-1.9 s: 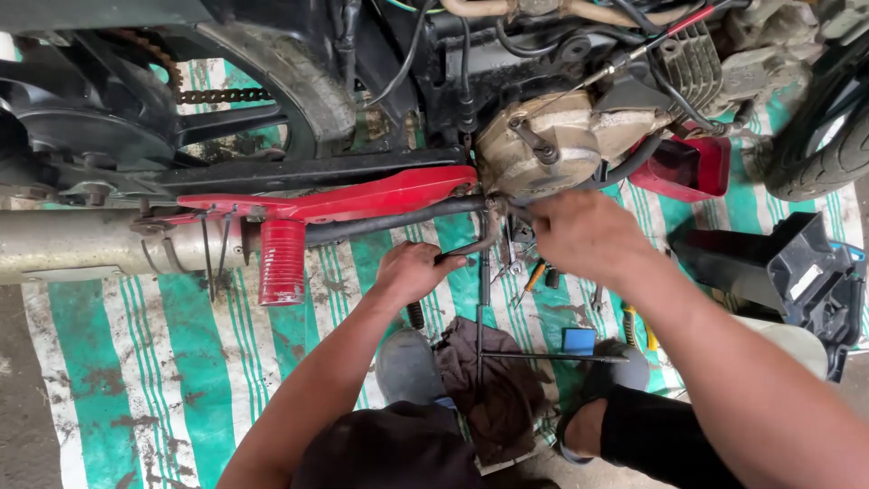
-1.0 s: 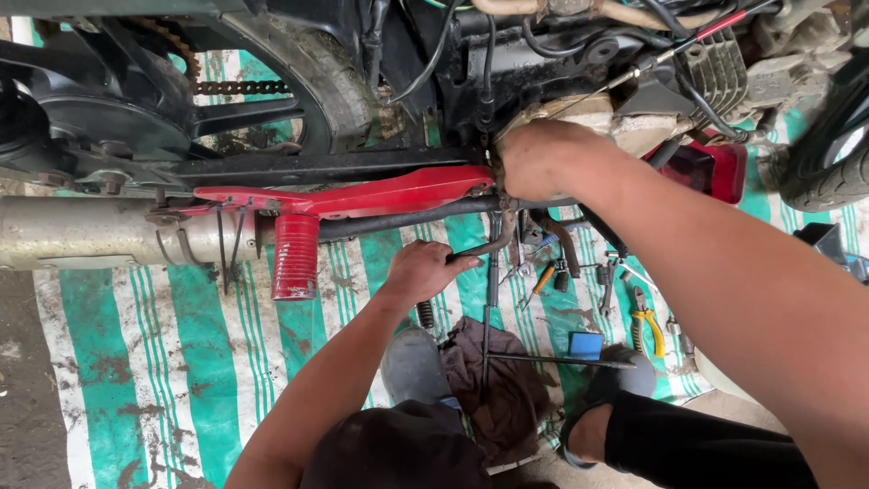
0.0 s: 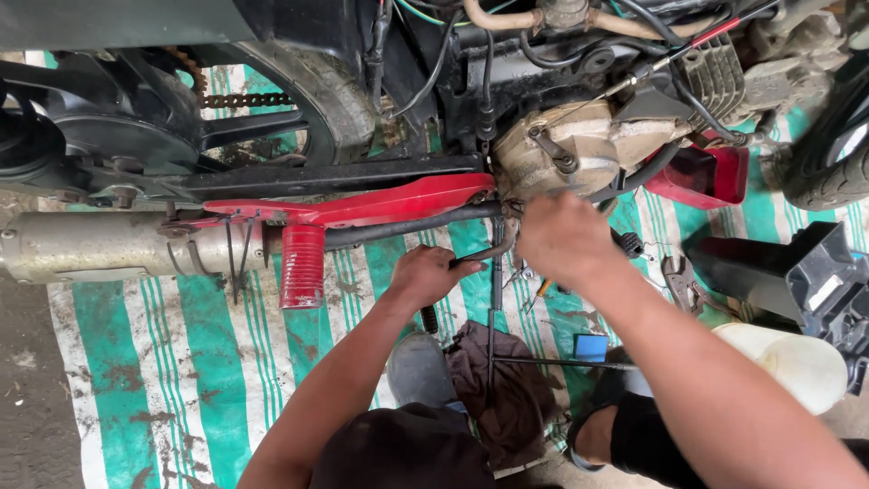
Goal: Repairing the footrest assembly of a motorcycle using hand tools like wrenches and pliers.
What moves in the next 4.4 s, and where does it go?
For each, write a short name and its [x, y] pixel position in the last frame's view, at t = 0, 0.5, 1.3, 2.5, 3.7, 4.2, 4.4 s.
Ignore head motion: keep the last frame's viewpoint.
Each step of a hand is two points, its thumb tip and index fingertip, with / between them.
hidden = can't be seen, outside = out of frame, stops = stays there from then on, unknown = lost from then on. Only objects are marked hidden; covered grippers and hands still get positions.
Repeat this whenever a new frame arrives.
metal open-end wrench: [524, 215] [514, 244] [548, 220] [525, 232] [512, 232] [504, 235] [515, 277]
right hand: [541, 217]/[543, 233] [507, 280]/[513, 270] [566, 232]/[577, 241] [537, 244]/[541, 254] [506, 254]/[502, 266] [496, 263]/[503, 268] [520, 302]/[528, 301]

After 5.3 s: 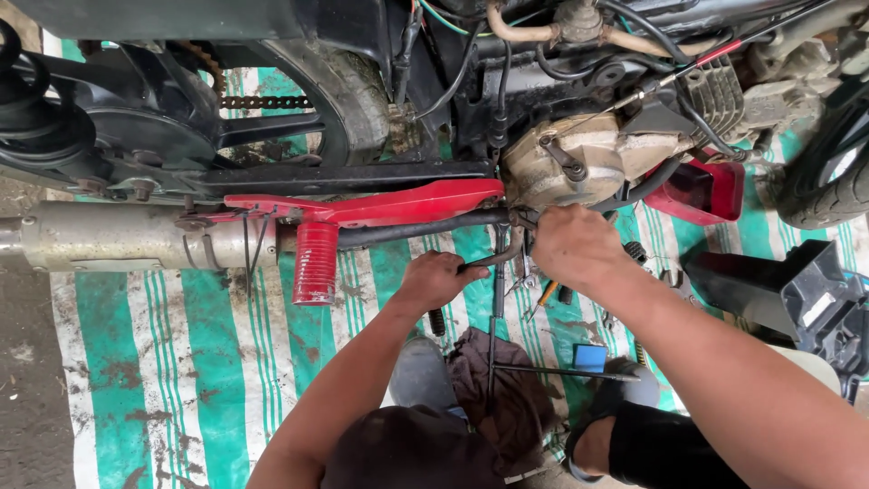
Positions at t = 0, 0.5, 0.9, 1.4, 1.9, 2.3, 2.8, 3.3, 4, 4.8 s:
metal open-end wrench: [531, 223] [533, 234] [525, 238] [506, 246] [521, 277] [547, 226] [533, 232] [531, 229] [516, 242] [543, 251]
right hand: [549, 232]/[553, 244] [541, 259]/[537, 272] [527, 253]/[529, 263] [497, 269]/[504, 272] [524, 307]/[528, 306] [562, 227]/[571, 242] [545, 239]/[554, 253] [540, 249]/[545, 267] [506, 265]/[514, 272] [563, 254]/[562, 265]

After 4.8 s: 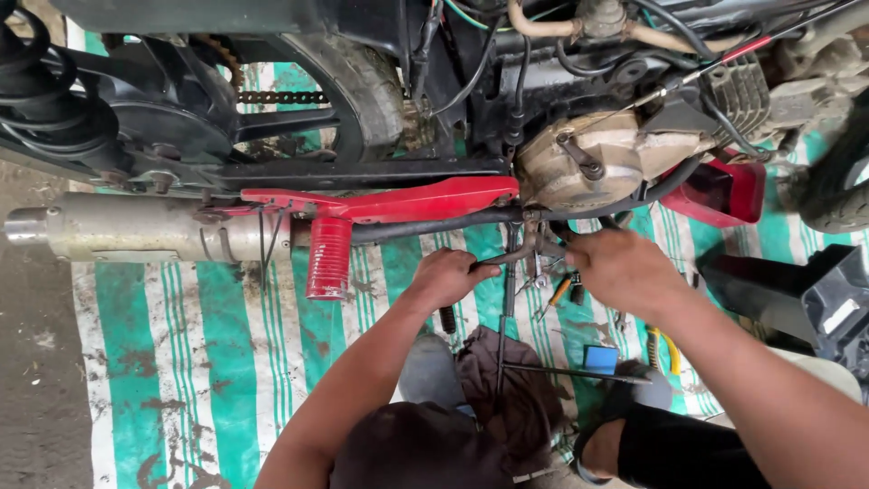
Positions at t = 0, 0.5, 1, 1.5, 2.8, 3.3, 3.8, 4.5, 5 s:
metal open-end wrench: [557, 250] [547, 223] [545, 229] [540, 228] [567, 223] [550, 220] [549, 225] [542, 226] [529, 241]
right hand: [577, 254]/[576, 265] [556, 224]/[565, 243] [554, 252]/[548, 261] [542, 251]/[539, 261] [584, 223]/[585, 238] [559, 219]/[570, 237] [560, 249]/[557, 246] [555, 253]/[550, 263] [524, 262]/[525, 268]

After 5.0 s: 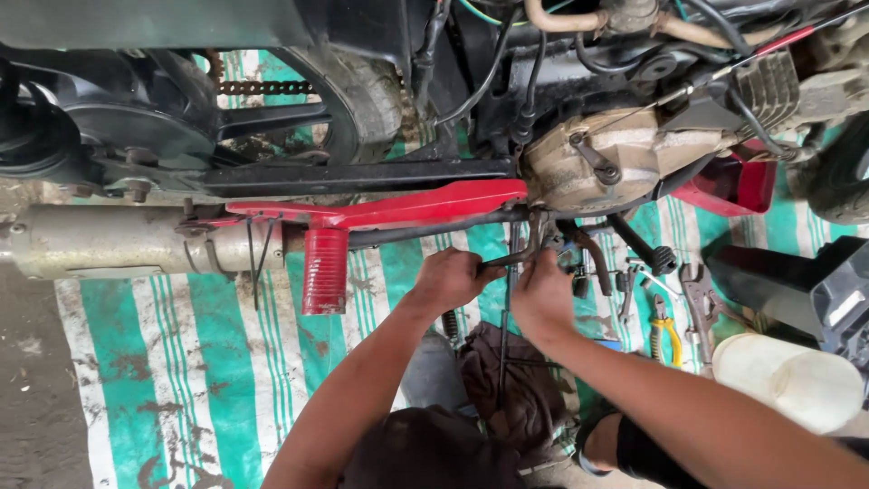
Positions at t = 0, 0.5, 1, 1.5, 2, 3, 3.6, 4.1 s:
metal open-end wrench: [534, 242] [535, 239] [567, 225] [557, 220] [551, 219] [548, 226] [551, 233] [535, 239]
right hand: [529, 264]/[529, 270] [521, 265]/[528, 266] [579, 228]/[593, 248] [571, 228]/[588, 252] [573, 254]/[583, 260] [561, 250]/[552, 255] [547, 251]/[555, 261] [516, 260]/[525, 260]

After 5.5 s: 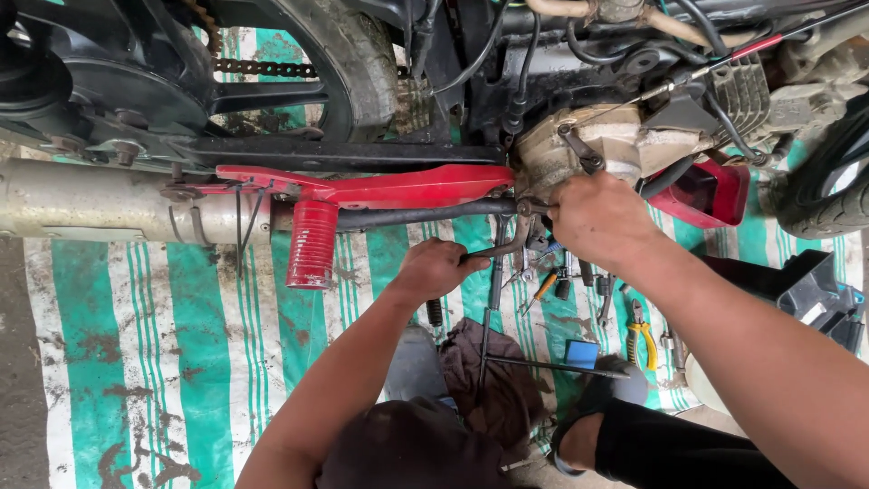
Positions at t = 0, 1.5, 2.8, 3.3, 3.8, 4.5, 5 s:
metal open-end wrench: [543, 208] [531, 218] [513, 359] [549, 270] [548, 206] [537, 210] [537, 221]
right hand: [556, 198]/[560, 213] [538, 229]/[535, 246] [519, 371]/[520, 369] [554, 291]/[553, 295] [554, 227]/[562, 236] [542, 229]/[536, 238] [525, 238]/[539, 256]

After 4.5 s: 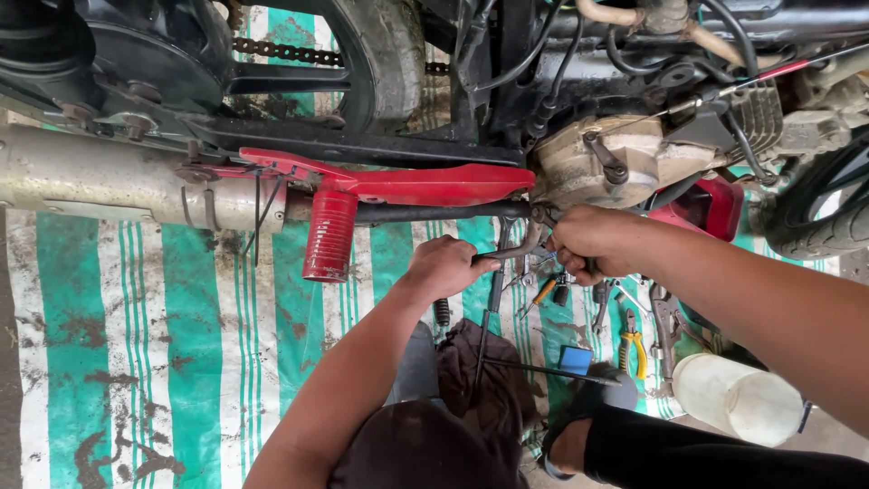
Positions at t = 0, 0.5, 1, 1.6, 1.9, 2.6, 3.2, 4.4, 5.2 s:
metal open-end wrench: [551, 223] [550, 233] [532, 232] [503, 333] [511, 356] [502, 369] [497, 369] [531, 362] [562, 216]
left hand: [495, 263]/[470, 271] [498, 266]/[469, 276] [495, 261]/[462, 272] [492, 264]/[456, 272] [489, 265]/[448, 273] [491, 266]/[454, 277] [488, 262]/[449, 273] [491, 260]/[455, 274] [497, 265]/[468, 277]
right hand: [555, 242]/[549, 250] [537, 249]/[549, 267] [517, 247]/[525, 257] [509, 355]/[512, 354] [512, 364]/[517, 359] [505, 380]/[513, 375] [502, 381]/[512, 378] [545, 372]/[543, 386] [577, 220]/[597, 235]

